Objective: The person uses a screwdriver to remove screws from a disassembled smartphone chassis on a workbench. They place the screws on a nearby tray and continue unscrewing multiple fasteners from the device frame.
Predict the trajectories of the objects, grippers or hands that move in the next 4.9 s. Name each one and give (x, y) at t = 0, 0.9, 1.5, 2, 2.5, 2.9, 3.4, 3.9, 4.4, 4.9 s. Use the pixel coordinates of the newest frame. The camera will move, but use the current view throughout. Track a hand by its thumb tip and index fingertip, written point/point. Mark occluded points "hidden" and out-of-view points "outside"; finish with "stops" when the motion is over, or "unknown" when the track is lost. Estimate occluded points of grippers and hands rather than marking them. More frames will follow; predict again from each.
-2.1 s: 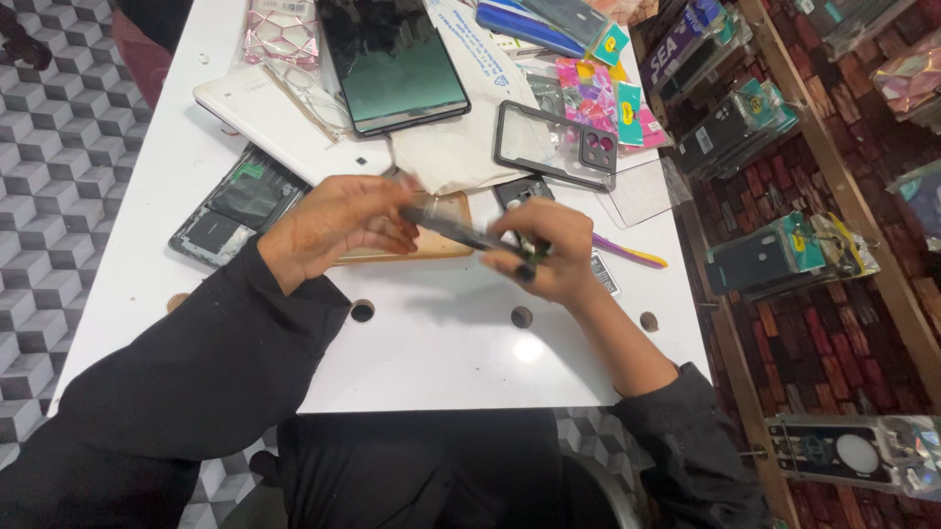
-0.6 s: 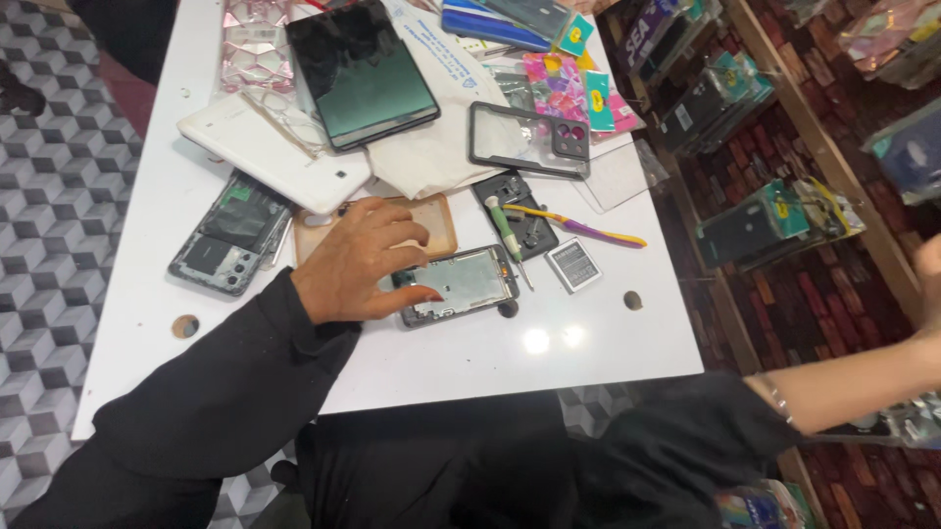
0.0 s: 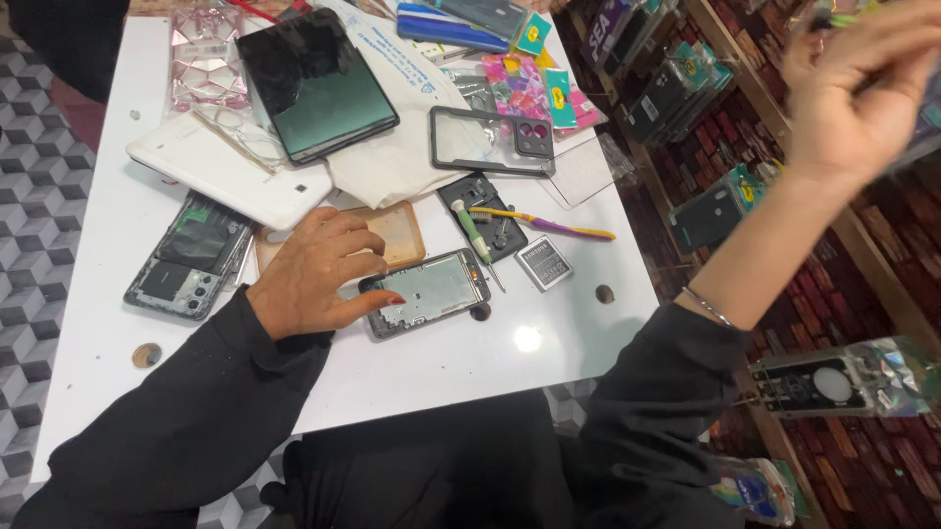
black and green precision screwdriver: (841, 21) (470, 210) (484, 212) (482, 213) (478, 218) (475, 227) (488, 235) (481, 226) (480, 226) (482, 217)
left hand: (395, 307)/(378, 270) (399, 354)/(397, 296) (402, 363)/(418, 302) (402, 358)/(419, 303) (403, 358)/(419, 302) (402, 358)/(419, 300) (398, 358)/(416, 303) (397, 352)/(414, 301) stops
right hand: outside (464, 247)/(476, 161) (477, 242)/(484, 167) (475, 243)/(482, 171) (477, 248)/(476, 184) (478, 257)/(472, 206) (493, 237)/(498, 211) (489, 233)/(491, 203) (488, 235)/(490, 194) (486, 220)/(492, 185)

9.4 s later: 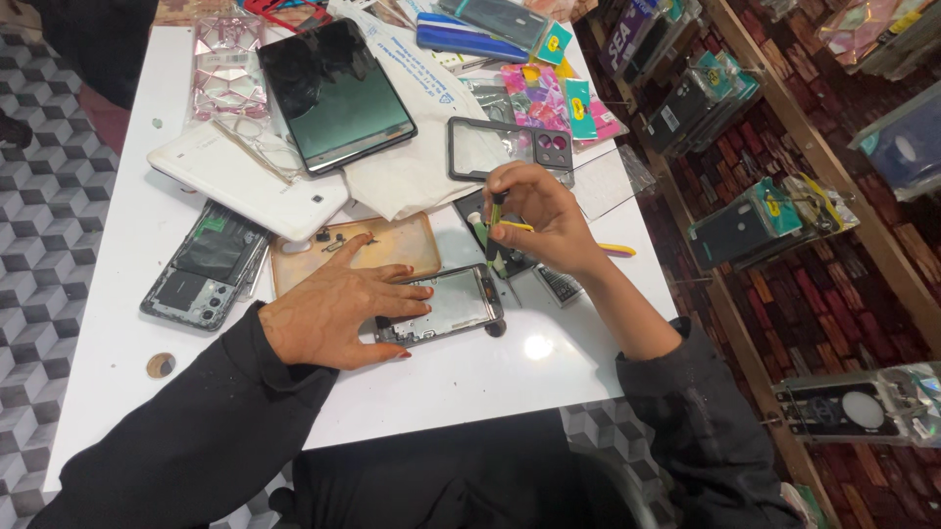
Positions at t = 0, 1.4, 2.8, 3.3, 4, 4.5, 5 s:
black and green precision screwdriver: (493, 229) (485, 230) (513, 210) (491, 232) (492, 233) (492, 235) (483, 242)
left hand: (402, 358)/(421, 314) (417, 355)/(419, 313) (466, 287)/(471, 288) (470, 305)/(468, 279) (467, 308)/(465, 284) (468, 308)/(465, 285) (470, 315)/(471, 272)
right hand: (492, 232)/(496, 190) (485, 249)/(489, 196) (515, 224)/(542, 174) (508, 242)/(511, 201) (506, 245)/(512, 202) (506, 249)/(507, 224) (490, 247)/(497, 215)

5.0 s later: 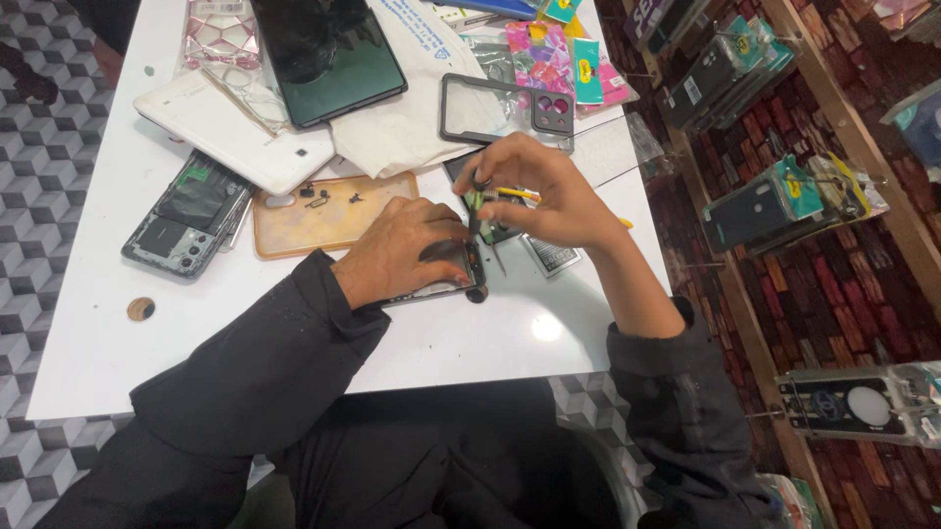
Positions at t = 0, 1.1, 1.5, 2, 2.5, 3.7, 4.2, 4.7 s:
disassembled smartphone chassis with silver plate: (432, 282) (453, 268) (456, 269) (459, 271) (452, 275) (418, 272) stops
left hand: (463, 285)/(467, 241) (476, 301)/(479, 240) (480, 300)/(475, 244) (481, 298)/(472, 257) (479, 314)/(455, 266) (546, 516)/(545, 485) outside/(533, 521) outside
right hand: (484, 214)/(491, 180) (475, 229)/(489, 209) (476, 234)/(487, 213) (472, 239)/(478, 204) (476, 226)/(486, 187) (483, 219)/(494, 186) stops

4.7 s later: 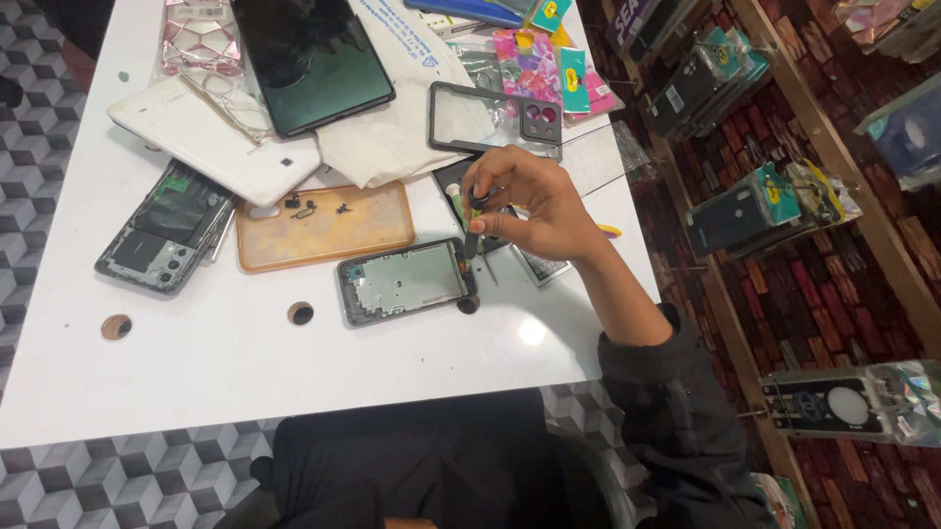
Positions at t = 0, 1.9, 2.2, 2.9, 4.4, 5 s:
disassembled smartphone chassis with silver plate: (407, 282) (407, 282) (407, 282) (448, 277) (431, 286) (432, 287)

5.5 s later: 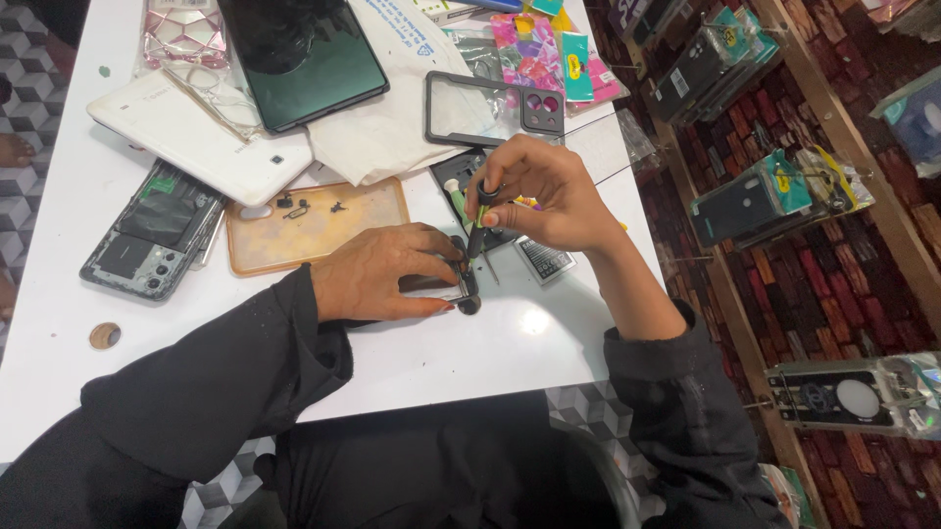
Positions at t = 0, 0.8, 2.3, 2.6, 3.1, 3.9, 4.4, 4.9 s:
left hand: (442, 310)/(451, 285) (442, 309)/(453, 286) (408, 322)/(407, 281) (408, 320)/(409, 281) (410, 320)/(405, 284) (427, 315)/(413, 279) (456, 304)/(466, 257) (461, 279)/(466, 264)
right hand: (482, 220)/(495, 191) (487, 234)/(495, 211) (497, 211)/(494, 188) (491, 208)/(491, 176) (487, 205)/(491, 169) (490, 206)/(494, 167) (491, 209)/(497, 189) (495, 204)/(502, 185)

